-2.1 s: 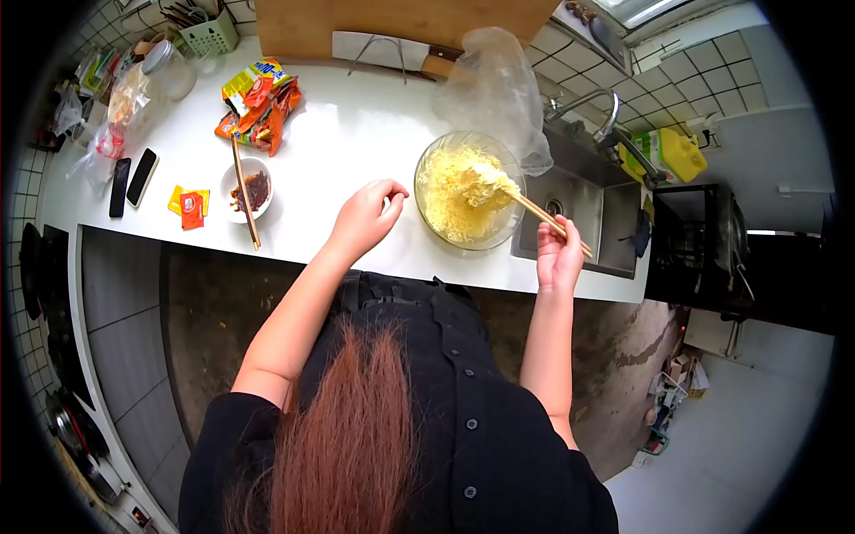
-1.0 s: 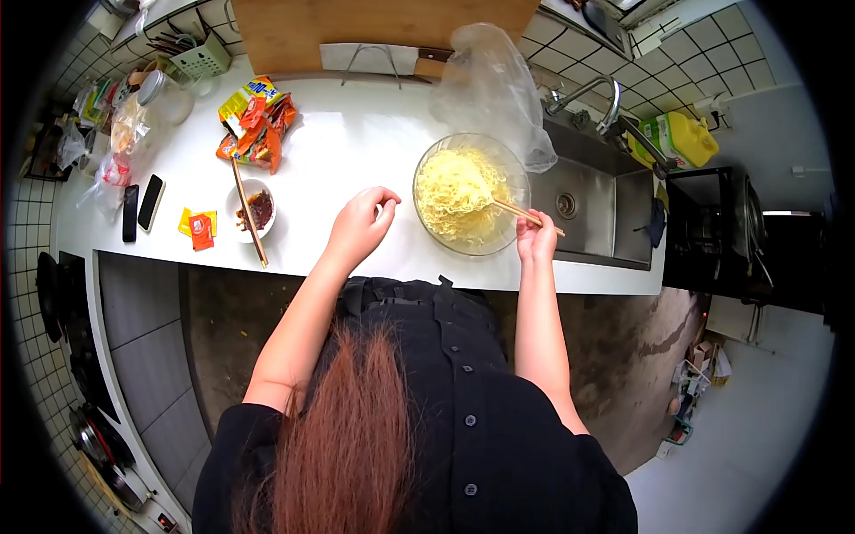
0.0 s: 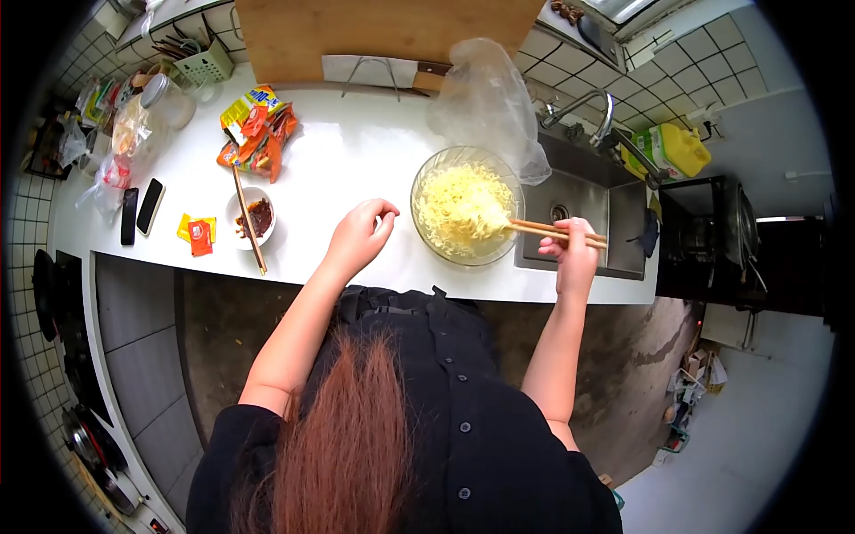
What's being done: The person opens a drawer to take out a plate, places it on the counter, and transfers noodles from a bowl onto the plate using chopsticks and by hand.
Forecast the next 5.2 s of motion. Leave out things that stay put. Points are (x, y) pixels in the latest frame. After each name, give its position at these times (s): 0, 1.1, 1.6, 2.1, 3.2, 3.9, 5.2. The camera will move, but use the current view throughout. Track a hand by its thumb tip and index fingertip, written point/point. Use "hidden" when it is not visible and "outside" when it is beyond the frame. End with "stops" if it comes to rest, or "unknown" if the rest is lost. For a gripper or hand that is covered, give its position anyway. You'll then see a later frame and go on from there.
pair of wooden chopsticks: (553, 232) (509, 225) (549, 221) (543, 237) (562, 360) (545, 398) (468, 357)
dish rack drawer: hidden hidden hidden hidden (364, 270) (342, 274) (341, 370)
left hand: (391, 217)/(392, 214) (390, 222)/(392, 219) (389, 225)/(390, 223) (394, 287)/(396, 298) (345, 271)/(350, 260) (330, 288)/(345, 289) (393, 391)/(384, 382)
right hand: (578, 219)/(561, 225) (531, 232)/(527, 232) (578, 229)/(568, 227) (583, 230)/(566, 234) (592, 375)/(584, 371) (575, 398)/(561, 397) (435, 336)/(436, 340)

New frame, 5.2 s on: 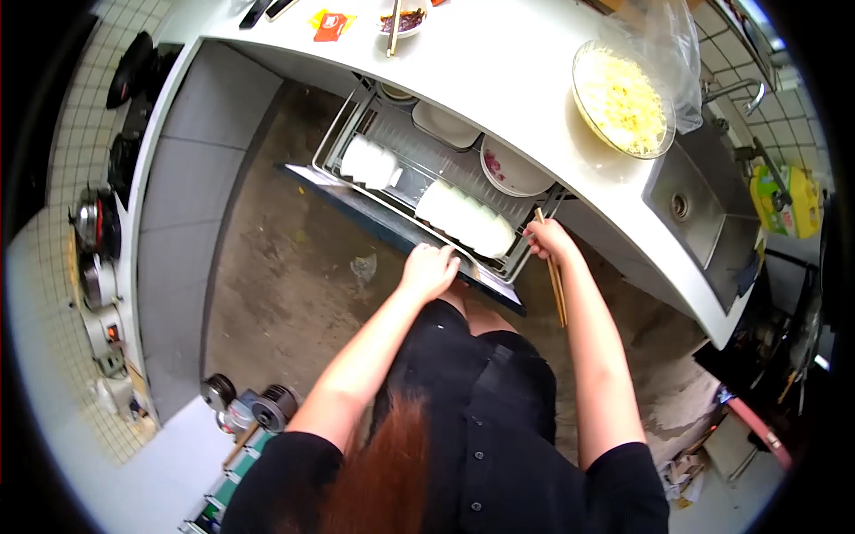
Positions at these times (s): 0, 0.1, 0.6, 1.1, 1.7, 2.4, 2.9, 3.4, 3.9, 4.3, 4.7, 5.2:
pair of wooden chopsticks: (553, 271) (546, 261) (530, 241) (533, 241) (567, 288) (579, 334) (582, 319) (533, 265) (527, 244) (529, 243) (530, 241) (525, 223)
plate with pink flowers: (514, 170) (514, 170) (512, 173) (512, 169) (527, 217) (555, 256) (546, 239) (505, 186) (506, 166) (509, 165) (512, 170) (521, 172)
plain white plate: hidden hidden hidden hidden (507, 167) (507, 174) (446, 193) (315, 279) (306, 346) (312, 339) (314, 319) (320, 281)
left hand: (456, 261)/(449, 249) (454, 261)/(449, 250) (450, 260)/(450, 249) (423, 238)/(430, 242) (483, 180)/(475, 190) (482, 179)/(484, 186) (413, 209)/(420, 212) (294, 318)/(299, 310) (287, 356)/(286, 364) (290, 357)/(294, 363) (284, 345)/(292, 344) (264, 304)/(271, 307)
right hand: (531, 227)/(528, 235) (523, 213)/(523, 224) (523, 190)/(523, 200) (538, 189)/(535, 195) (563, 249)/(568, 258) (582, 301)/(587, 311) (583, 278)/(592, 288) (536, 217)/(542, 223) (535, 191)/(539, 197) (535, 192)/(539, 197) (526, 196)/(525, 201) (519, 214)/(516, 225)

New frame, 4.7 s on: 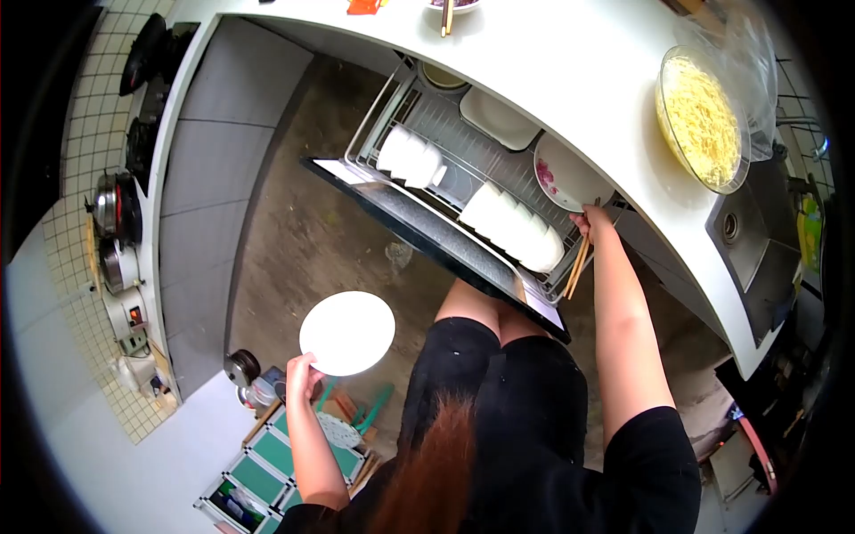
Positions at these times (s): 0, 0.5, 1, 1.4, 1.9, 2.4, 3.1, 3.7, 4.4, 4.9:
pair of wooden chopsticks: (583, 254) (583, 240) (686, 380) (758, 365) (778, 201) (751, 158) (735, 151) (789, 169) hidden hidden
plate with pink flowers: (572, 175) (588, 187) (588, 187) hidden hidden hidden hidden hidden hidden hidden
plain white plate: (347, 334) (357, 316) (500, 196) (553, 122) (557, 76) (570, 69) (580, 64) stops
bunch of yellow noodles: hidden hidden hidden hidden hidden hidden (687, 94) (752, 113) hidden hidden
left hand: (314, 356)/(321, 355) (292, 336)/(300, 337) (415, 238)/(426, 233) (499, 142)/(503, 149) (512, 80)/(515, 91) (535, 76)/(536, 90) (547, 73)/(549, 98) (574, 70)/(571, 93) (586, 52)/(579, 74) (584, 54)/(578, 73)
right hand: (582, 204)/(581, 209) (578, 230)/(574, 241) (714, 383)/(700, 385) (771, 393)/(764, 388) (804, 224)/(791, 208) (771, 161)/(755, 153) (757, 167)/(748, 159) (807, 206)/(802, 194) unknown

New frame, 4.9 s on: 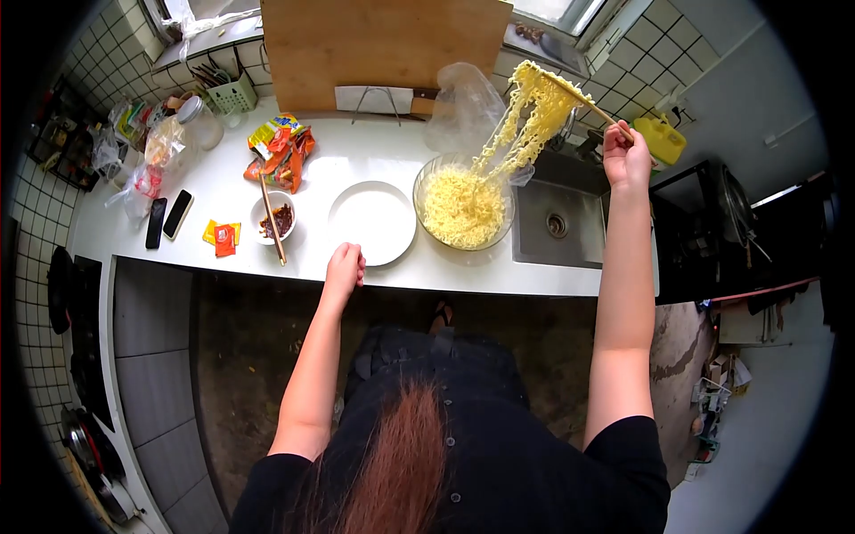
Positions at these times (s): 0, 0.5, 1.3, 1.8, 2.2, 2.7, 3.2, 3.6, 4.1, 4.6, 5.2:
pair of wooden chopsticks: (590, 104) (617, 72) (632, 42) (640, 29) (636, 28) (652, 24) outside (630, 17) (616, 46) (593, 58) (561, 25)
bunch of yellow noodles: (537, 107) (560, 75) (576, 44) (579, 30) (565, 29) (575, 22) outside (552, 26) (545, 59) (525, 72) (480, 60)
left hand: (357, 245)/(360, 258) (360, 232)/(362, 240) (360, 223)/(361, 230) (363, 215)/(365, 223) (379, 196)/(380, 203) (386, 187)/(387, 195) (384, 188)/(385, 194) (375, 194)/(377, 201) (365, 205)/(367, 212) (361, 210)/(363, 215) (340, 251)/(343, 256)
right hand: (631, 128)/(620, 123) (660, 101)/(649, 95) (673, 74)/(664, 67) (679, 60)/(668, 50) (679, 59)/(666, 47) (692, 56)/(679, 42) (707, 38)/(694, 25) (679, 49)/(663, 36) (661, 70)/(647, 63) (640, 77)/(626, 71) (605, 44)/(591, 38)

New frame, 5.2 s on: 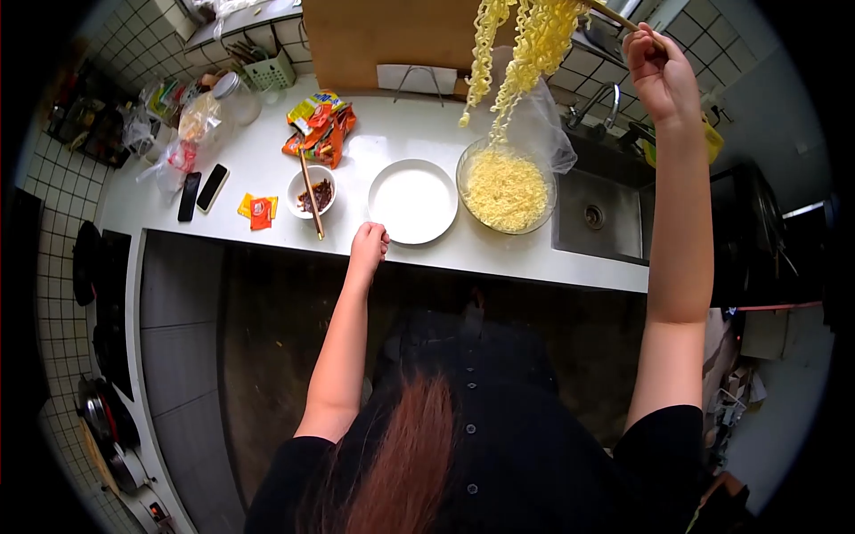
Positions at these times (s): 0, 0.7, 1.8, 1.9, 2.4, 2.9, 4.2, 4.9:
pair of wooden chopsticks: (609, 13) (461, 172) (555, 173) (541, 159) (524, 156) (519, 171) (544, 198) (561, 191)
bunch of yellow noodles: (528, 43) (412, 207) stops
bunch of yellow noodles: hidden hidden hidden hidden hidden hidden (497, 187) (515, 177)
left hand: (381, 227)/(384, 232) (363, 258)/(367, 266) (426, 232)/(432, 241) (428, 234)/(433, 243) (442, 186)/(445, 195) (442, 152)/(441, 161) (411, 187)/(411, 196) (413, 191)/(414, 199)
right hand: (652, 35)/(638, 29) (473, 151)/(462, 164) (568, 163)/(559, 173) (552, 153)/(543, 160) (532, 152)/(525, 157) (526, 166)/(518, 172) (557, 191)/(549, 194) (579, 190)/(576, 192)

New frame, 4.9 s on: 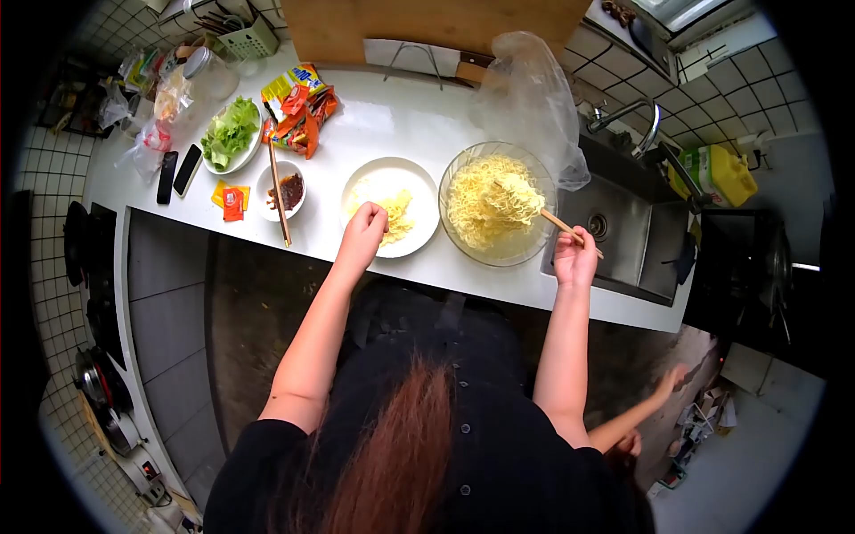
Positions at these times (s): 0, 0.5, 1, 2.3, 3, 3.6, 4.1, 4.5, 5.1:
pair of wooden chopsticks: (561, 226) (580, 222) (598, 213) (629, 190) (638, 182) (616, 184) (454, 194) (505, 203) (505, 216)
bunch of yellow noodles: (510, 198) (530, 193) (546, 183) (573, 155) (581, 147) (557, 150) (397, 191) stops
left hand: (384, 213)/(384, 221) (379, 211)/(380, 218) (371, 213)/(371, 215) (364, 239)/(366, 230) (364, 228)/(358, 219) (363, 228)/(361, 219) (364, 229)/(361, 219) (366, 230)/(361, 217) (358, 233)/(351, 223)
right hand: (583, 228)/(579, 231) (606, 230)/(600, 233) (625, 224)/(619, 227) (659, 208)/(654, 213) (667, 204)/(662, 206) (648, 195)/(642, 199) (469, 183)/(457, 187) (538, 198)/(521, 202) (542, 215)/(527, 217)

